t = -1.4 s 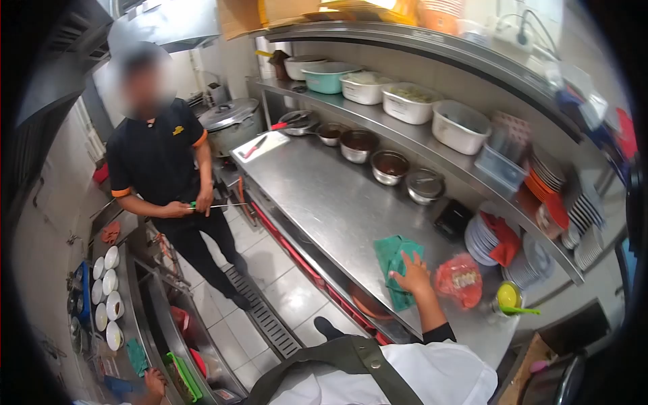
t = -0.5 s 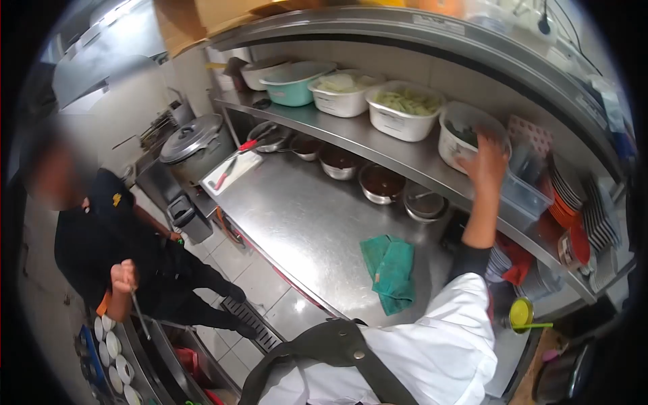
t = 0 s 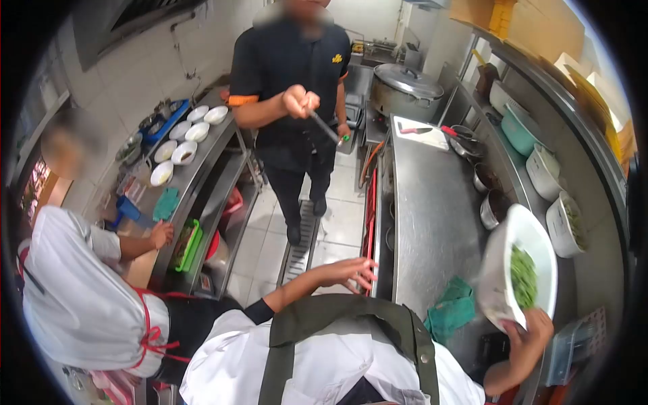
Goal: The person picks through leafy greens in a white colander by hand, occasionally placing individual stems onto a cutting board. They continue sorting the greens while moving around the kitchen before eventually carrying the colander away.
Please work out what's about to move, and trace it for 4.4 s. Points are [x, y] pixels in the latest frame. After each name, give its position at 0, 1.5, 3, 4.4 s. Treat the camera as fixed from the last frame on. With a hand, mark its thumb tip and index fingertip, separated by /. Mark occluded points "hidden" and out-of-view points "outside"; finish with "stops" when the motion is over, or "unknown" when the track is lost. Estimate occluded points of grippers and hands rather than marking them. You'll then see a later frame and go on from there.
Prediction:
white colander of leafy greens: [517, 271] [325, 263] [350, 226] [374, 134]
leafy green sprig: hidden hidden [348, 209] [422, 126]
left hand: [369, 263]/[376, 267] [304, 304]/[295, 277] [324, 254]/[319, 231] [360, 147]/[352, 140]
right hand: [506, 324]/[522, 317] [343, 237]/[337, 225] [354, 209]/[355, 209] [369, 135]/[370, 131]

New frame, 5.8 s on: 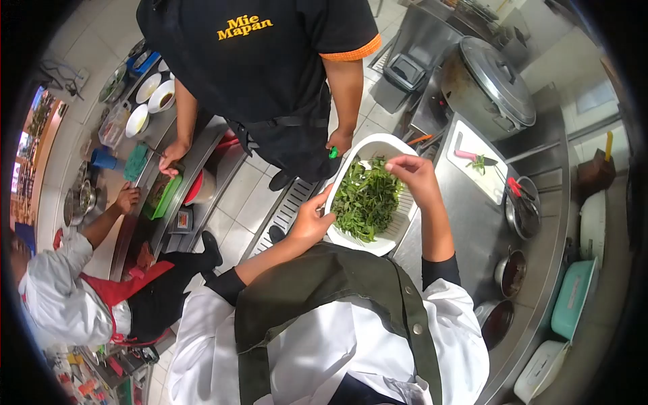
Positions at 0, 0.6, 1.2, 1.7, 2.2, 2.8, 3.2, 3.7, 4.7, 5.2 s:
white colander of leafy greens: [372, 194] [373, 196] [403, 149] [372, 125] [349, 134] [335, 152] [337, 153] [352, 152] stops
leafy green sprig: hidden hidden hidden hidden hidden [341, 129] [356, 122] [472, 139] hidden hidden
left hand: [334, 214]/[336, 185] [329, 213]/[334, 186] [364, 166]/[368, 141] [341, 160]/[336, 134] [321, 176]/[308, 147] [309, 196]/[294, 168] [310, 200]/[296, 172] [317, 192]/[304, 162] [317, 197]/[302, 167] [316, 197]/[304, 169]
right hand: [389, 168]/[389, 168] [399, 158]/[388, 154] [406, 141]/[405, 133] [389, 103]/[386, 102] [372, 135]/[365, 137] [352, 127]/[351, 126] [361, 123]/[353, 129] [472, 142]/[472, 146] [356, 146]/[354, 138] [346, 143]/[354, 142]

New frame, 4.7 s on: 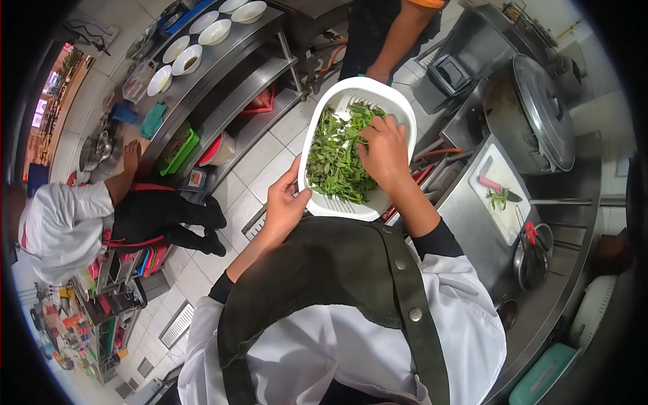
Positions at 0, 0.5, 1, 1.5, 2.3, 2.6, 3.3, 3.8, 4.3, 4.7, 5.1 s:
white colander of leafy greens: [356, 149] [352, 150] [351, 150] [353, 149] [339, 148] [301, 105] [305, 68] [301, 56] [291, 31] [282, 31] [273, 35]
left hand: [309, 191]/[300, 155] [307, 191]/[301, 158] [309, 191]/[301, 157] [307, 192]/[301, 158] [307, 183]/[299, 155] [284, 141]/[273, 132] [294, 86]/[282, 87] [292, 79]/[277, 79] [276, 55]/[266, 52] [264, 61]/[257, 53] [254, 69]/[242, 57]
right hand: [364, 145]/[365, 136] [355, 139]/[364, 139] [391, 132]/[394, 130] [407, 133]/[395, 130] [373, 149]/[368, 144] [326, 93]/[330, 66] [339, 72]/[334, 67] [333, 59]/[326, 50] [331, 30]/[321, 21] [317, 6]/outside [280, 35]/[277, 33]

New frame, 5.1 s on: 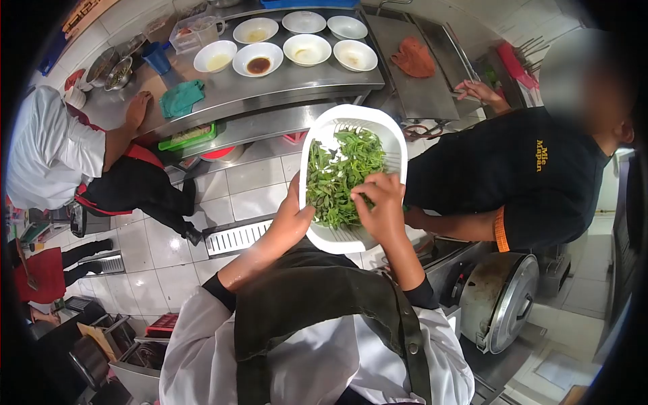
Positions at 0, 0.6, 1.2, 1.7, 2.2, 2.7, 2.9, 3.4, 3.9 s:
white colander of leafy greens: [352, 178] [360, 185] [382, 208] [383, 213] [397, 214] [403, 213] [398, 206] [394, 207] [379, 195]
leafy green sprig: hidden [380, 196] [401, 241] [433, 357] hidden hidden hidden hidden hidden
leafy green sprig: hidden hidden hidden hidden hidden hidden hidden [431, 225] [474, 302]
left hand: [309, 208]/[306, 173] [313, 207]/[318, 173] [330, 215]/[345, 199] [337, 216]/[350, 202] [350, 227]/[361, 200] [356, 232]/[364, 193] [352, 228]/[355, 188] [350, 231]/[351, 195] [336, 219]/[338, 197]
right hand: [359, 197]/[359, 192] [394, 197]/[396, 194] [404, 250]/[410, 249] [433, 359]/[433, 359] [447, 292]/[456, 290] [391, 232]/[400, 228] [385, 224]/[393, 222] [438, 236]/[436, 236] [469, 307]/[467, 304]

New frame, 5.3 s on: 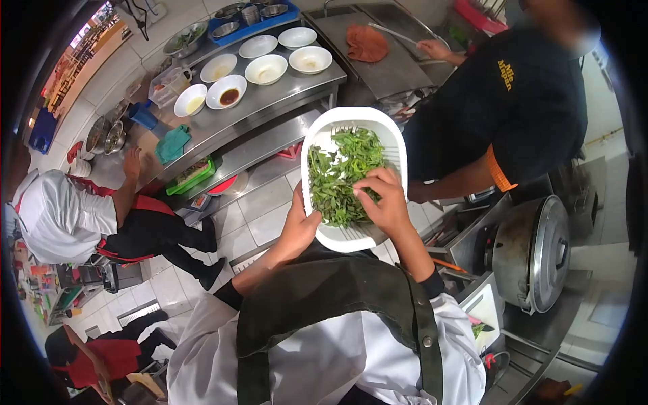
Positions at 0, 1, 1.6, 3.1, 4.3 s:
leafy green sprig: hidden hidden hidden [374, 158] [424, 217]
left hand: [316, 215]/[309, 180] [316, 211]/[312, 175] [317, 211]/[311, 174] [322, 200]/[323, 164] [321, 199]/[329, 175]
right hand: [363, 192]/[362, 189] [375, 184]/[379, 173] [369, 180]/[370, 175] [400, 156]/[392, 156] [442, 218]/[434, 213]

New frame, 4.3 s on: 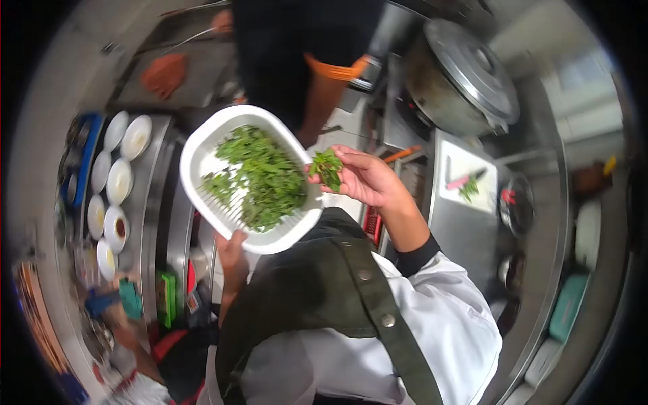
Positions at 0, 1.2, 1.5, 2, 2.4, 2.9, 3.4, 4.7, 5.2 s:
white colander of leafy greens: [251, 179] [250, 182] [247, 182] [247, 183] [247, 186] [250, 192] [254, 190] [265, 182] [263, 182]
leafy green sprig: [326, 168] [432, 217] hidden hidden hidden hidden hidden hidden hidden
leafy green sprig: hidden hidden hidden hidden hidden hidden [224, 226] [461, 215] hidden
left hand: [243, 235]/[230, 210] [234, 232]/[219, 201] [237, 232]/[216, 204] [240, 235]/[214, 209] [240, 237]/[214, 211] [242, 243]/[217, 215] [244, 243]/[221, 215] [252, 240]/[234, 209] [260, 239]/[234, 214]
right hand: [342, 151]/[331, 155] [255, 209]/[250, 208] [274, 193]/[261, 188] [257, 205]/[246, 203] [263, 209]/[259, 206] [238, 198]/[222, 190] [251, 178]/[247, 178] [361, 184]/[362, 170] [295, 219]/[274, 206]

